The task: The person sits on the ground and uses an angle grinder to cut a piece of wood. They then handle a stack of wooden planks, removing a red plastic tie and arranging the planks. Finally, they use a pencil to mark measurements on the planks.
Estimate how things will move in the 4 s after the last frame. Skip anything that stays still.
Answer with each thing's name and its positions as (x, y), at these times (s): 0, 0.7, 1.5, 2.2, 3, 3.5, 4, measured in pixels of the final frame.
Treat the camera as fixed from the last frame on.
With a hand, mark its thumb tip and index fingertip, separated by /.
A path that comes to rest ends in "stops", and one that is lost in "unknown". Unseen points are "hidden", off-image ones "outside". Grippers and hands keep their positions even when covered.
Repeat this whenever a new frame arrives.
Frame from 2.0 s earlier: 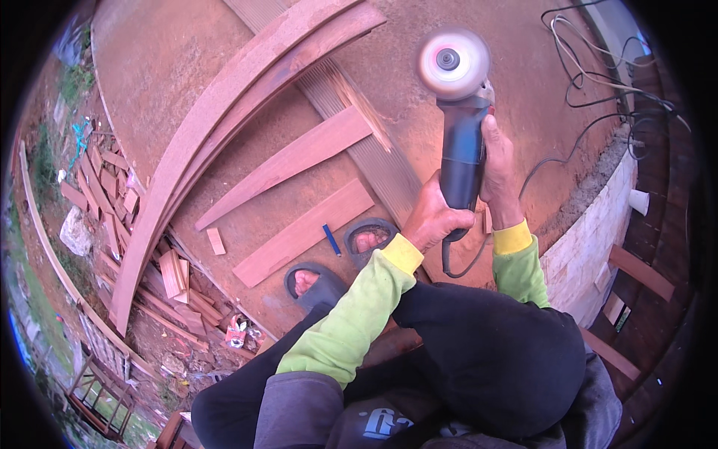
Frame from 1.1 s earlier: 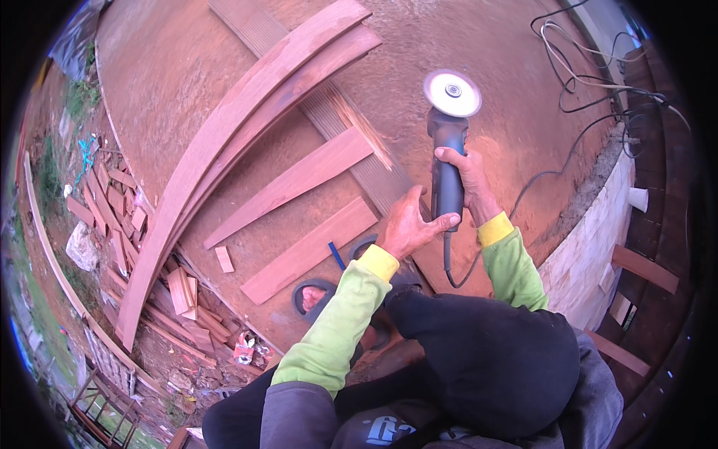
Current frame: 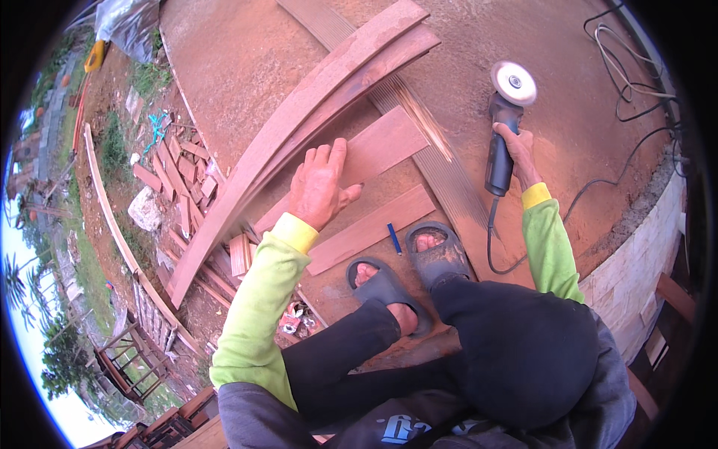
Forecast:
tapered wooden plank: (342, 168) (206, 276) outside outside hidden hidden hidden
left hand: (352, 190)/(341, 141) (239, 300)/(191, 276) outside outside outside (353, 419)/(324, 405) (368, 401)/(305, 422)
right hand: (496, 125)/(499, 134) (494, 120)/(507, 130) (412, 62)/(400, 47) outside outside (287, 184)/(307, 150) (393, 125)/(403, 106)

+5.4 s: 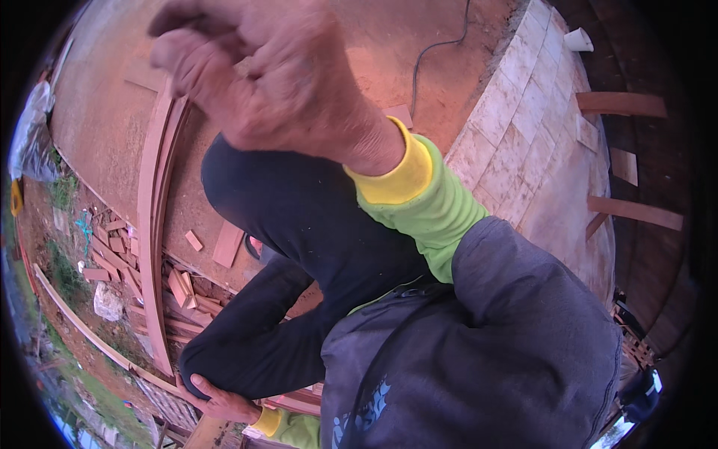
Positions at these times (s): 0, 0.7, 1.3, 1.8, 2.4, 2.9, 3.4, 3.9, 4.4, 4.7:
small wooden offcut block: (398, 116) (398, 116) (403, 121) (259, 82) (101, 259) hidden hidden hidden hidden hidden
left hand: (188, 378)/(177, 376) (185, 378)/(177, 376) (192, 377)/(182, 376) (204, 365)/(184, 375) (240, 353)/(202, 383) (238, 355)/(203, 385) (243, 356)/(207, 384) (310, 380)/(300, 381) (352, 358)/(343, 375) (359, 338)/(342, 366)
right hand: (178, 78)/(180, 72) (408, 128)/(400, 105) (420, 133)/(420, 114) (325, 47)/(333, 31) (109, 213)/(87, 194) (178, 100)/(180, 82) (173, 100)/(175, 87) (189, 83)/(191, 70) (191, 79)/(191, 64) (192, 77)/(193, 62)

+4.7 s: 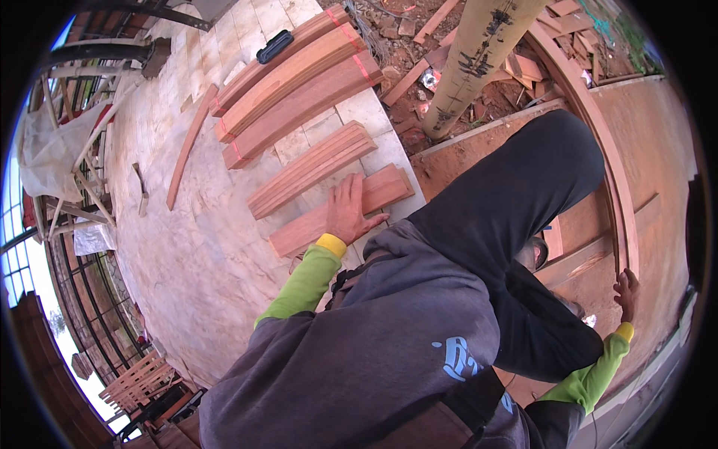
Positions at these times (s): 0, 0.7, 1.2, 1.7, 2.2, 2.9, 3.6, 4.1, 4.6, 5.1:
bundle of curved wooden planks: (303, 109) (303, 109) (303, 109) (303, 109) (303, 109) (302, 108) (303, 112) (317, 120) (447, 225) (456, 237)
red plastic tie loop: (362, 67) (362, 67) (362, 67) (362, 67) (362, 67) (362, 67) (365, 78) (361, 98) (527, 267) hidden
red plastic tie loop: (237, 153) (237, 153) (237, 153) (237, 153) (237, 153) (237, 153) (236, 154) (252, 158) (280, 164) (328, 176)
left hand: (387, 217)/(359, 174) (371, 214)/(356, 177) (375, 207)/(358, 173) (347, 140)/(333, 129) (334, 110)/(312, 85) (325, 108)/(308, 83) (316, 111)/(313, 90) (300, 142)/(301, 114) (402, 228)/(435, 192) (503, 271)/(518, 255)
right hand: (624, 272)/(626, 270) (623, 273)/(625, 272) (623, 274)/(625, 272) (621, 275)/(624, 272) (621, 274)/(622, 272) (619, 275)/(621, 273) (619, 274)/(620, 271) (638, 259)/(643, 252) (528, 316)/(605, 227) (523, 329)/(558, 281)

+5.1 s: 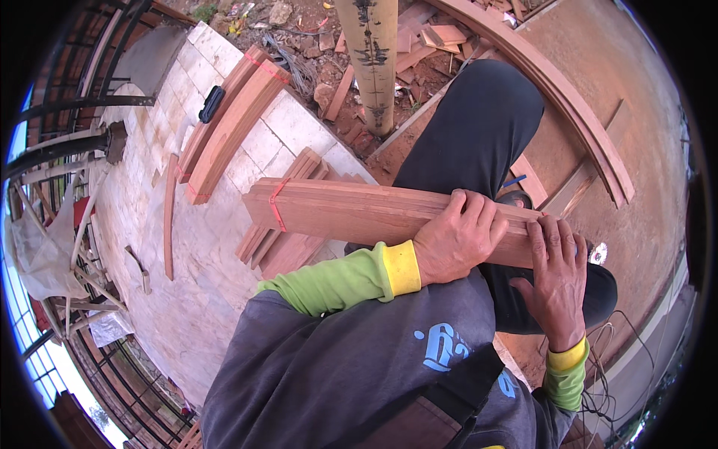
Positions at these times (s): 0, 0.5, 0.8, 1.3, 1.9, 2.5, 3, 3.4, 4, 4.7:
bundle of curved wooden planks: (415, 219) (419, 216) (454, 221) (468, 221) (463, 225) (474, 224) stops
red plastic tie loop: hidden hidden hidden (539, 226) (534, 239) (533, 255) (531, 249) (530, 245) (528, 239) (524, 240)
red plastic tie loop: (277, 204) (289, 198) (308, 200) (322, 199) (318, 192) (330, 193) (327, 193) (319, 188) (327, 188) (328, 186)
left hand: (477, 235)/(485, 213) (473, 228)/(479, 205) (460, 233)/(478, 204) (454, 234)/(478, 201) (452, 249)/(483, 209) stops
right hand: (522, 283)/(537, 224) (537, 243)/(541, 214) (539, 243)/(544, 220) (529, 259)/(552, 204) (534, 263)/(532, 222) (521, 265)/(545, 211) (533, 244)/(541, 224) (531, 262)/(545, 227) (532, 264)/(530, 215) (528, 263)/(533, 217)

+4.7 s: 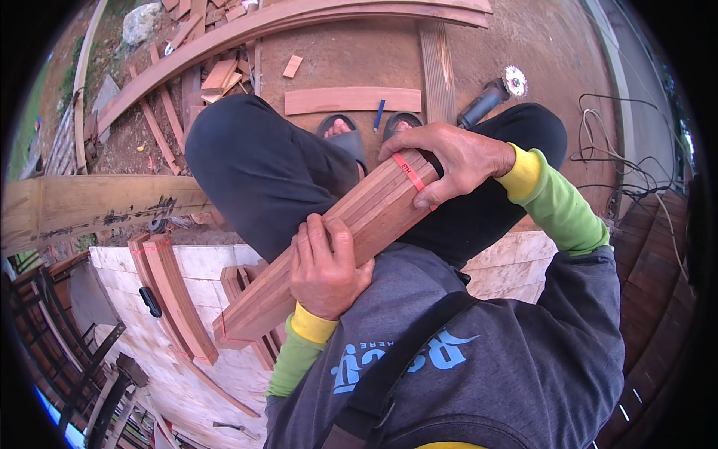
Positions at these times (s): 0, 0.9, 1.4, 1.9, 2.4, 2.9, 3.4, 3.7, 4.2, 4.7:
bundle of curved wooden planks: (334, 241) (339, 240) (311, 262) (297, 270) (297, 254) (293, 238) (295, 242) (298, 254) (287, 284) (277, 286)
red plastic tie loop: (413, 177) (446, 169) (471, 103) (380, 68) (257, 168) (209, 287) (328, 380) stops
red plastic tie loop: (224, 329) (221, 325) (220, 333) (235, 327) (251, 293) (259, 269) (258, 272) (252, 294) (231, 325) (213, 329)
left hand: (358, 254)/(334, 215) (360, 259)/(340, 218) (366, 246)/(342, 215) (373, 232)/(348, 214) (388, 229)/(362, 198) (404, 221)/(382, 184) (390, 222)/(367, 192) (385, 226)/(359, 202) (305, 292)/(272, 288) (233, 333)/(234, 287)
right hand: (425, 206)/(391, 160) (453, 195)/(425, 152) (452, 112)/(432, 79) (319, 131)/(300, 55) (202, 296)/(182, 201) (199, 389)/(176, 344) (196, 319)/(176, 271) (358, 245)/(329, 159) (401, 239)/(387, 174) (395, 243)/(385, 177)

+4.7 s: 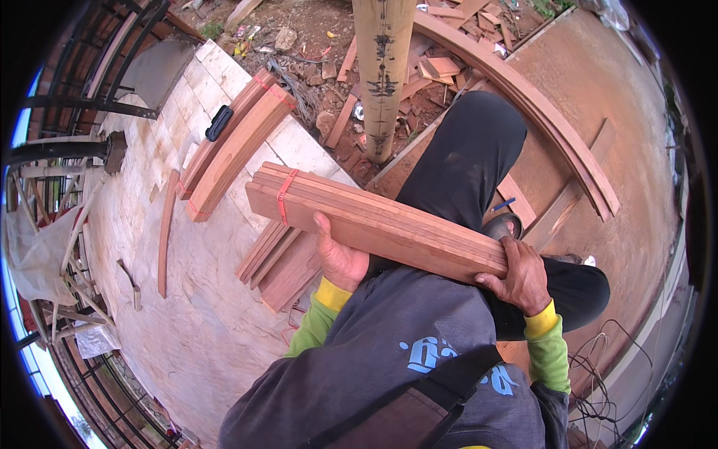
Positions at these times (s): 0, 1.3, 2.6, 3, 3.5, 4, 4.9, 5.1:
bundle of curved wooden planks: (379, 224) (592, 136) (544, 118) (538, 108) (548, 123) (517, 105) (567, 163) (572, 158)
red plastic tie loop: (284, 194) (630, 65) (523, 23) (527, 10) outside hidden (262, 218) (231, 278)
left hand: (309, 216)/(335, 190) (567, 127)/(564, 87) (527, 85)/(518, 44) (528, 8)/outside outside unknown
right hand: (475, 281)/(506, 239) (611, 64)/(611, 35) (514, 207)/(566, 167) (501, 203)/(551, 160) (501, 201)/(549, 161) (512, 205)/(558, 164) (553, 176)/(572, 147) (565, 178)/(580, 150)

